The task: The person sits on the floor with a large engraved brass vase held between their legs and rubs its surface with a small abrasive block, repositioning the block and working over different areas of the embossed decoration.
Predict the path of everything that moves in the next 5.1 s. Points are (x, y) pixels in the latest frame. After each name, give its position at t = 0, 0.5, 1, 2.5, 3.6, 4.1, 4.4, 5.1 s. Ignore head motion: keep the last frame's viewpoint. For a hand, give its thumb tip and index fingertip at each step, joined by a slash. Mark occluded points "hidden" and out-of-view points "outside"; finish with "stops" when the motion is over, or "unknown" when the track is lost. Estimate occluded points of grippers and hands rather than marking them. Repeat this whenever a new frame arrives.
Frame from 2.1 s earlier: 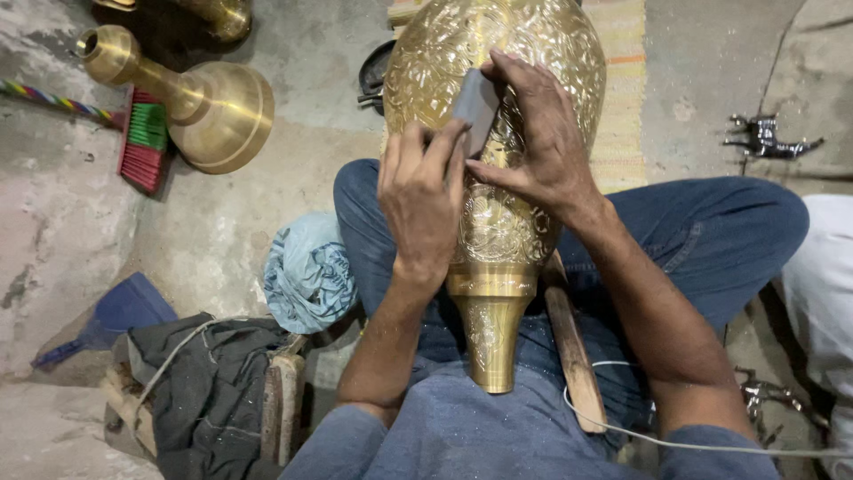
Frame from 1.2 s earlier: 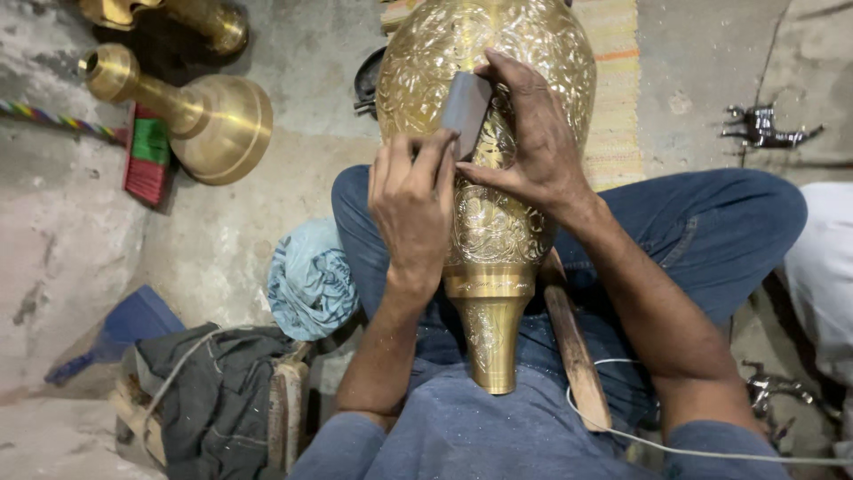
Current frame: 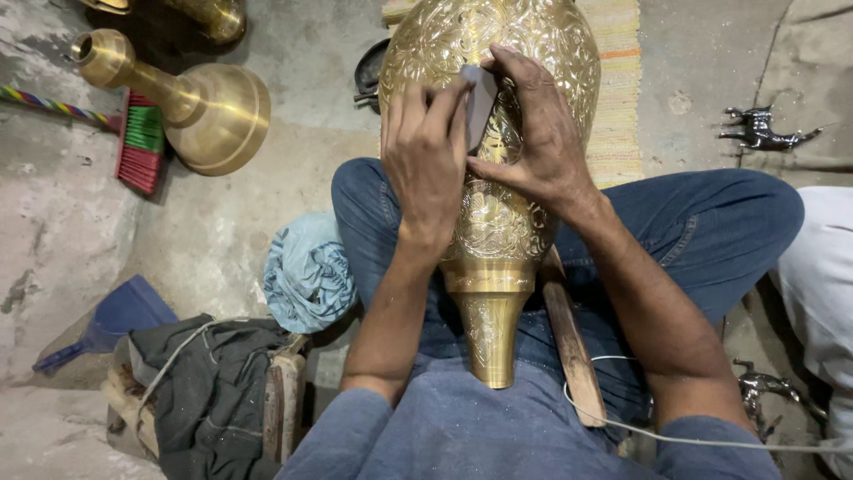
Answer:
left hand: (464, 102)/(461, 79) (461, 111)/(460, 82) (459, 117)/(455, 97) (457, 143)/(452, 121) (465, 102)/(459, 78) (467, 98)/(458, 78) (460, 133)/(453, 113) (472, 99)/(464, 76)

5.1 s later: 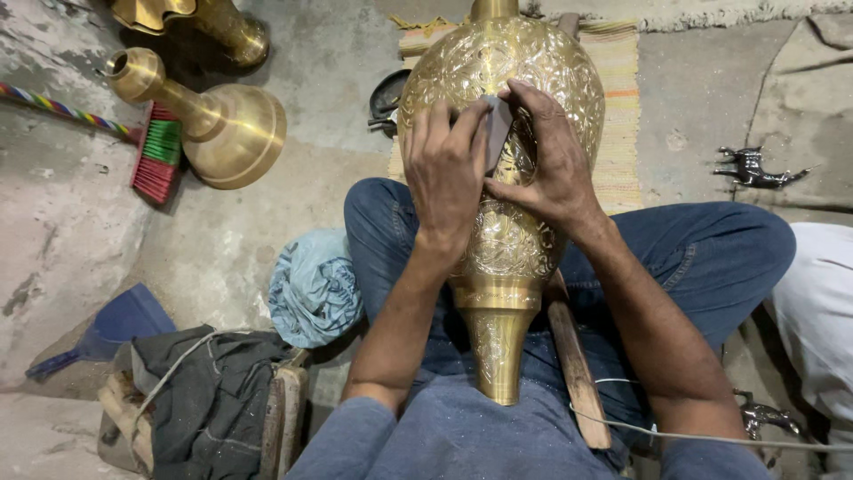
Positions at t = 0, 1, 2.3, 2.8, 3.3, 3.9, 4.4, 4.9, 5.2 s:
left hand: (485, 127)/(478, 105) (483, 139)/(476, 118) (483, 134)/(480, 108) (482, 141)/(475, 125) (479, 151)/(473, 134) (482, 138)/(473, 122) (482, 131)/(475, 108) (486, 124)/(479, 105) (478, 155)/(471, 136)

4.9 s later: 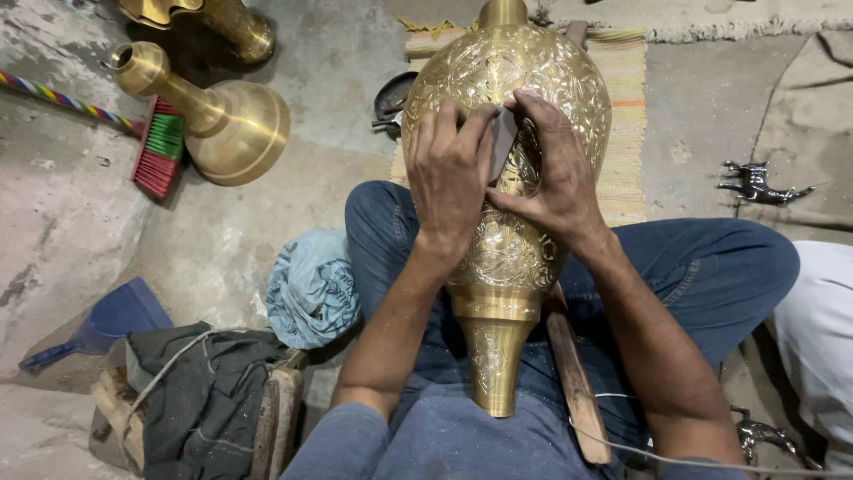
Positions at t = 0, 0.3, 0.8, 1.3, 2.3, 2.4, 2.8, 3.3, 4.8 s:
left hand: (491, 132)/(484, 112) (482, 162)/(476, 143) (489, 147)/(479, 125) (489, 135)/(481, 115) (490, 132)/(483, 113) (485, 148)/(476, 130) (489, 133)/(481, 114) (491, 137)/(484, 118) (486, 149)/(481, 130)

